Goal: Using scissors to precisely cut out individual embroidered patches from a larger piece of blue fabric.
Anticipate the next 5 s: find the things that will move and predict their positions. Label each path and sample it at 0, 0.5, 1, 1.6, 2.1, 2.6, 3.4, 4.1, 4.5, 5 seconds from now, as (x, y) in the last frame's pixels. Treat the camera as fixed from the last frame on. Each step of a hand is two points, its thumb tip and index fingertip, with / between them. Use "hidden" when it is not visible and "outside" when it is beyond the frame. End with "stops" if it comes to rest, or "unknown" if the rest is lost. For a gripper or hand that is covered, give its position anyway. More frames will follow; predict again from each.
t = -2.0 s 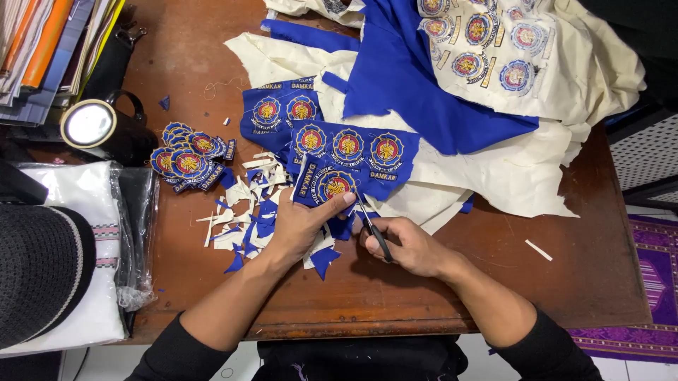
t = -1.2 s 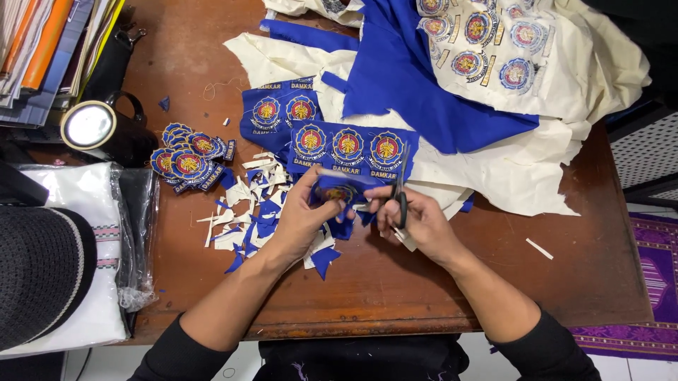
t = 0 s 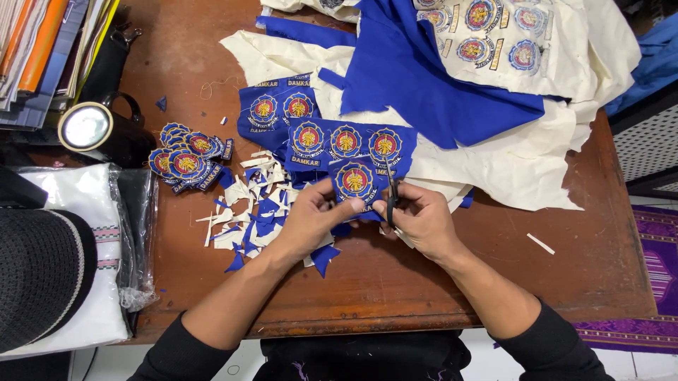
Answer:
black-handled scissors: (391, 193) (381, 198) (394, 194) (388, 196) (408, 188) (391, 181) (397, 182) (369, 210) (368, 210) (373, 221)
blue fabric piece with one embroidered patch: (354, 184) (344, 182) (318, 165) (324, 176) (347, 181) (353, 170) (329, 156) (303, 148) (304, 156) (317, 169)
left hand: (367, 203)/(362, 192) (363, 203)/(356, 195) (341, 177)/(329, 170) (349, 191)/(337, 178) (370, 200)/(361, 183) (373, 193)/(368, 198) (356, 175)/(351, 184) (333, 158)/(337, 169) (335, 167)/(334, 175) (348, 175)/(343, 191)
right hand: (373, 206)/(380, 206) (369, 211)/(374, 211) (376, 202)/(379, 206) (367, 208)/(371, 191) (385, 190)/(386, 182) (378, 190)/(384, 189) (382, 194)/(383, 202) (361, 226)/(374, 234) (357, 242)/(371, 231) (355, 248)/(362, 228)

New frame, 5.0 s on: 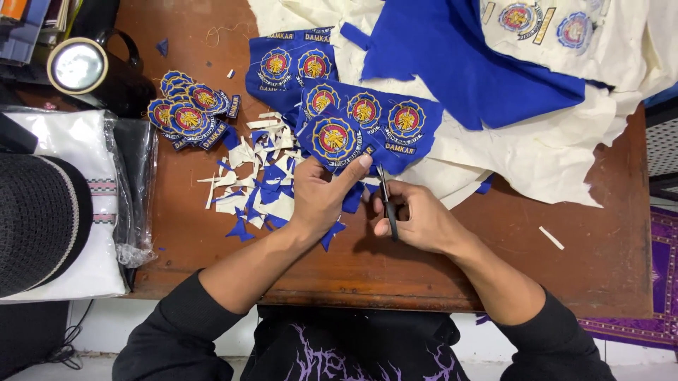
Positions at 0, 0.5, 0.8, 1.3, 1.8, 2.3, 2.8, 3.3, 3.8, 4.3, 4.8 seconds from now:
black-handled scissors: (387, 201) (388, 197) (386, 198) (385, 198) (384, 198) (386, 197) (385, 196) (386, 192) (417, 182) (435, 177) (438, 179)
blue fabric piece with one embroidered patch: (335, 141) (342, 150) (337, 161) (334, 158) (334, 158) (339, 161) (334, 159) (328, 153) (333, 146) (371, 150) (371, 149)
left hand: (369, 152)/(361, 168) (375, 154)/(366, 172) (380, 161)/(366, 156) (376, 158)/(362, 155) (377, 157)/(365, 161) (382, 159)/(366, 151) (377, 155)/(365, 154) (375, 160)/(365, 164) (381, 165)/(372, 164) (393, 172)/(387, 171) (394, 174)/(387, 177)
right hand: (365, 228)/(373, 207) (369, 222)/(378, 214) (368, 225)/(375, 218) (367, 227)/(370, 222) (364, 225)/(369, 221) (372, 220)/(370, 222) (369, 222)/(372, 221) (372, 213)/(379, 224) (383, 185)/(383, 189) (399, 172)/(402, 176) (401, 172)/(402, 176)

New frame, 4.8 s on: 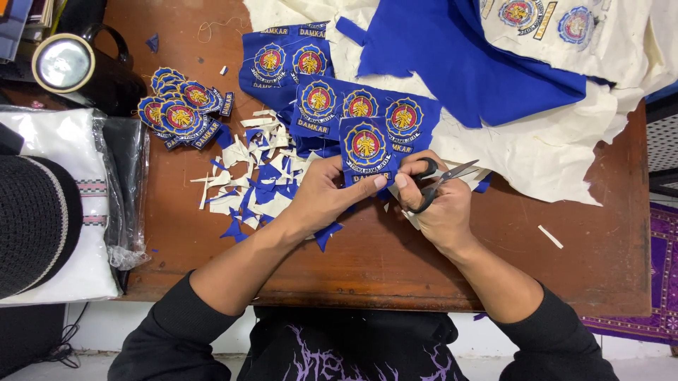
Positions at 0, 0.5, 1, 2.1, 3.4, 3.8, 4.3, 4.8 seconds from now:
black-handled scissors: (435, 180) (429, 181) (426, 180) (386, 198) (386, 201) (383, 197) stops
blue fabric piece with one embroidered patch: (367, 149) (365, 149) (364, 148) (333, 131) (347, 139) stops
left hand: (390, 175)/(383, 178) (380, 178)/(379, 177) (384, 175)/(383, 171) (372, 152)/(359, 175) (369, 165)/(362, 175) (370, 164)/(360, 175) stops
right hand: (397, 172)/(399, 176) (391, 177)/(395, 178) (392, 174)/(394, 178) (370, 211)/(384, 230) (380, 209)/(381, 237) (377, 206)/(375, 237) stops

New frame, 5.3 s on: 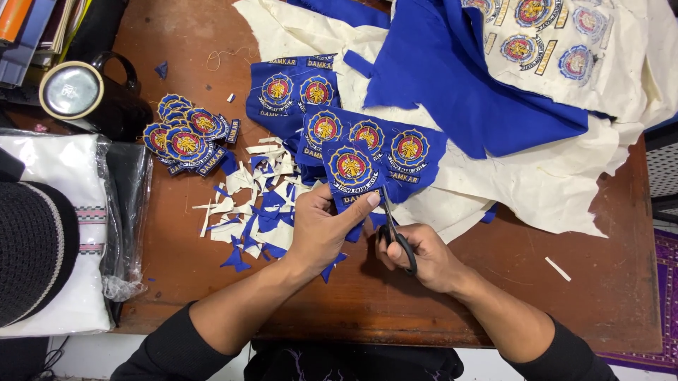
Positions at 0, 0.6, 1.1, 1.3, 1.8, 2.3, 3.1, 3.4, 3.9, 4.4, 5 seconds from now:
left hand: (378, 199)/(369, 204) (382, 193)/(368, 209) (384, 194)/(366, 210) (372, 196)/(361, 210) (379, 188)/(364, 209) (381, 191)/(367, 209) (378, 196)/(365, 216) (378, 197)/(365, 217) (381, 196)/(368, 217) stops

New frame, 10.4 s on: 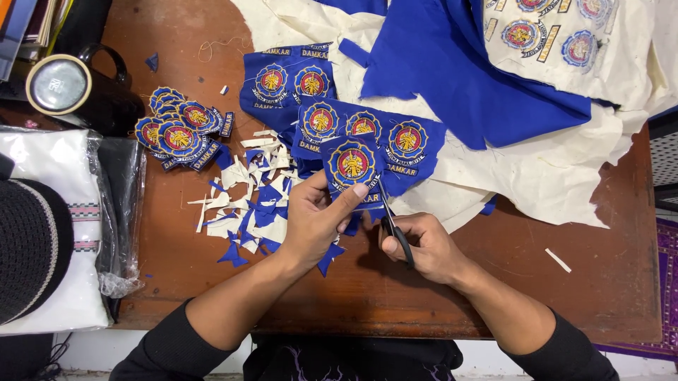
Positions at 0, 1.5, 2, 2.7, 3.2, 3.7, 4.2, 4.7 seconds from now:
blue fabric piece with one embroidered patch: (353, 169) (387, 163) (389, 166) (381, 167) (377, 167) (381, 167) stops
left hand: (365, 186)/(357, 195) (366, 182)/(361, 189) (369, 190)/(359, 198) (355, 184)/(356, 174) (361, 184)/(369, 175) (356, 191)/(369, 168) (361, 198)/(372, 168) (362, 202)/(373, 170)
right hand: (381, 237)/(399, 261) (373, 239)/(391, 267) (379, 242)/(393, 269) (374, 242)/(393, 267) (374, 243)/(394, 268) (381, 244)/(405, 269) (393, 248)/(419, 265) (393, 249)/(420, 266)

